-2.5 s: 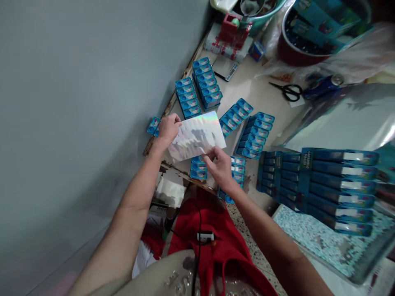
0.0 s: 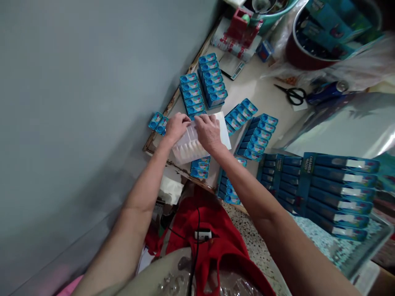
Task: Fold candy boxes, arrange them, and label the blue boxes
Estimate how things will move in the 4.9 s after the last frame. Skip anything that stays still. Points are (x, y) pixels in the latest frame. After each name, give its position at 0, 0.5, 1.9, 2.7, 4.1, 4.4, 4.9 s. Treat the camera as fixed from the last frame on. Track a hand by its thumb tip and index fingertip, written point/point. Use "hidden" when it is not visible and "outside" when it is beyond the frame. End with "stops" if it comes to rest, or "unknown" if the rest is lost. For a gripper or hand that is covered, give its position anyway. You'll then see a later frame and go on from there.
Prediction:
holographic sticker sheet: (200, 140) (202, 138) (209, 134) (209, 134) (209, 134) (201, 136) (191, 150)
small silver label: hidden (207, 160) (235, 183) stops
left hand: (189, 123)/(190, 124) (187, 123)/(187, 123) (231, 181)/(230, 183) (228, 182)/(222, 183) (221, 178)/(216, 175) (194, 123)/(193, 118) (193, 125)/(195, 126)
right hand: (196, 126)/(194, 117) (206, 159)/(208, 161) (242, 184)/(242, 187) unknown

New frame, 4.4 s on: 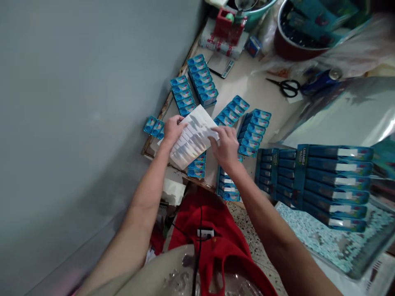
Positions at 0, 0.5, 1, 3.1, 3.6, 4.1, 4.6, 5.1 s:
holographic sticker sheet: (193, 137) (185, 152) (187, 152) (179, 129) stops
bundle of blue candy boxes: (230, 114) (230, 114) (230, 114) (230, 114) (230, 114) (226, 117) (222, 109) (222, 109)
small silver label: hidden hidden hidden hidden (260, 184) (271, 132) (263, 112) (261, 105)
left hand: (186, 124)/(185, 120) (185, 127)/(187, 127) (188, 132)/(190, 131) (229, 192)/(222, 192) (229, 174)/(226, 174) (245, 116)/(251, 105) (262, 97)/(249, 111) (260, 100)/(252, 106)
right hand: (211, 138)/(209, 132) (193, 136)/(188, 127) (195, 135)/(190, 126) (235, 190)/(241, 196) (263, 174)/(261, 177) (271, 134)/(275, 130) (266, 116)/(272, 110) (268, 108)/(275, 102)

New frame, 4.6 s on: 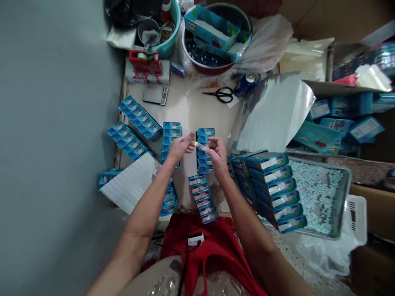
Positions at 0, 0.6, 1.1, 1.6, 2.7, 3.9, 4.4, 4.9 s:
holographic sticker sheet: (131, 184) (131, 184) (131, 184) (131, 184) (134, 200) (135, 198) (133, 194) (129, 193)
small silver label: (201, 146) (203, 133) (202, 132) (206, 136) stops
left hand: (195, 134)/(195, 142) (200, 128)/(196, 134) (197, 130)/(195, 134) (188, 139)/(182, 140) (134, 177)/(135, 179) (140, 168)/(144, 168) stops
right hand: (205, 150)/(208, 141) (211, 132)/(215, 123) (210, 132)/(212, 125) (214, 133)/(217, 127) (155, 176)/(146, 168) (153, 174)/(144, 166) (148, 171)/(146, 162) (153, 174)/(153, 167)

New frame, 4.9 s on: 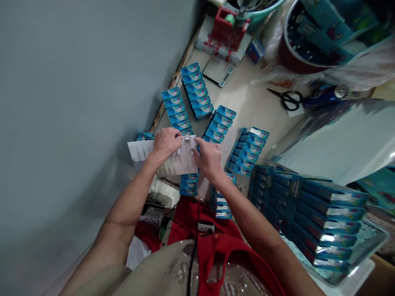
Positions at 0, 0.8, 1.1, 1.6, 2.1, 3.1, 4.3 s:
holographic sticker sheet: (167, 156) (163, 158) (159, 156) (160, 153) (161, 151) (167, 143) (167, 143)
small silver label: hidden hidden hidden hidden (191, 142) (253, 142) (254, 139)
small silver label: hidden hidden hidden hidden hidden (251, 161) (260, 152)
left hand: (181, 137)/(182, 138) (181, 140)/(183, 142) (182, 140)/(183, 143) (182, 138)/(185, 140) (182, 136)/(184, 137) (248, 140)/(248, 140) (262, 150)/(251, 152)
right hand: (193, 148)/(194, 142) (193, 141)/(191, 142) (191, 142)/(190, 144) (190, 141)/(189, 139) (193, 142)/(193, 145) (261, 143)/(258, 147) unknown

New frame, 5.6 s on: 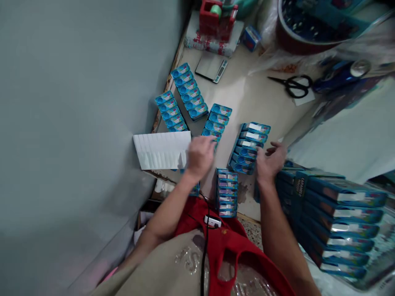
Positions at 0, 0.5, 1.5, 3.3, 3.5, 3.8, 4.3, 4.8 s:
holographic sticker sheet: (162, 150) (163, 154) (183, 173) (196, 213) (201, 208) (200, 206) (219, 212) (224, 213)
left hand: (210, 142)/(212, 140) (147, 153)/(139, 146) (169, 180)/(163, 171) (167, 178)/(161, 177) (173, 177)/(167, 176) (177, 179)/(172, 178) (198, 182)/(196, 183) (205, 187)/(203, 183)

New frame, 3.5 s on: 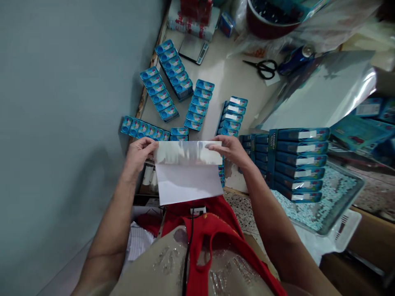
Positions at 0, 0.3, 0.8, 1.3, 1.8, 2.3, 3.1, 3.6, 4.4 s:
holographic sticker sheet: (189, 170) (189, 172) (206, 178) (210, 178) (213, 176) (213, 173) (213, 173) (211, 177) (212, 176)
left hand: (160, 144)/(154, 146) (164, 149)/(160, 152) (186, 152)/(184, 156) (192, 160)/(191, 157) (196, 156)/(197, 154) (193, 152)/(194, 151) (191, 152)/(192, 152) (189, 154)/(191, 154) (191, 154)/(193, 157)
right hand: (207, 145)/(210, 149) (204, 149)/(207, 152) (223, 152)/(228, 161) (208, 147)/(207, 145) (198, 153)/(197, 149) (196, 164)/(194, 161) (195, 156)/(193, 147) (193, 162)/(188, 152) (196, 161)/(191, 153)

